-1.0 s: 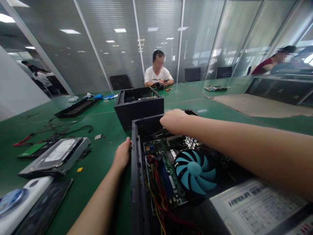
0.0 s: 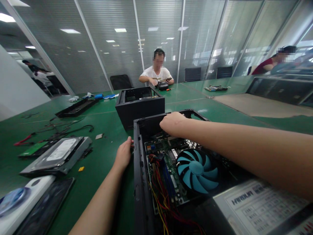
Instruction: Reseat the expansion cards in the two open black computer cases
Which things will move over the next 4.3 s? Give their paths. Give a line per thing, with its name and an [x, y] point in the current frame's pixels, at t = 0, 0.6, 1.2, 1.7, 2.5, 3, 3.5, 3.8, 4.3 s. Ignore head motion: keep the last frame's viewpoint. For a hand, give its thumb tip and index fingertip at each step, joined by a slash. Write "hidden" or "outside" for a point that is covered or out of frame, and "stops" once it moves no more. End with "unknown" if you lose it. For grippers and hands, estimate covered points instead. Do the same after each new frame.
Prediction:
black computer case with teal fan: [206, 180] [207, 180] [207, 175] [207, 175] hidden hidden hidden [213, 114] [214, 107]

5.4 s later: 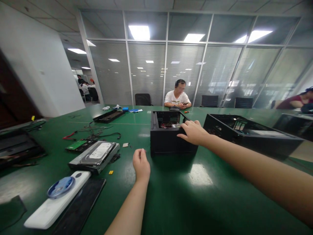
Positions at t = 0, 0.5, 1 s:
black computer case with black fan: [173, 133] [194, 154] [249, 209]
left hand: [144, 150]/[147, 153] [145, 150]/[151, 156] [149, 149]/[155, 157]

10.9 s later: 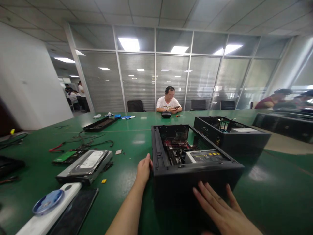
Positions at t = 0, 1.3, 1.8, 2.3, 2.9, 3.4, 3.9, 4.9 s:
black computer case with teal fan: [231, 135] [231, 135] [231, 138] [231, 139] [252, 182] [239, 188] [227, 193] [227, 193]
black computer case with black fan: [193, 163] [167, 126] stops
left hand: [150, 154]/[154, 164] [150, 158]/[154, 165] [153, 158]/[155, 165] [153, 156]/[155, 164] [154, 156]/[155, 162] [156, 155]/[156, 157] [160, 160]/[160, 161] [160, 159]/[161, 163]

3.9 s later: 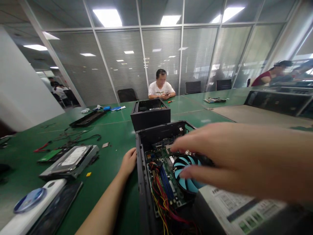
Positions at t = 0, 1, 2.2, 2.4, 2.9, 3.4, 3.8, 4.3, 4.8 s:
blue expansion card: [164, 143] [163, 144] [165, 154] [165, 154] [165, 154] [165, 153] [159, 142] [160, 142] [161, 143]

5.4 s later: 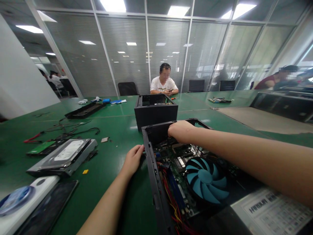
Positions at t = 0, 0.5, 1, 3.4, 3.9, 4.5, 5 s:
black computer case with teal fan: [214, 185] [214, 185] [214, 185] hidden [229, 137] [216, 118] [211, 114]

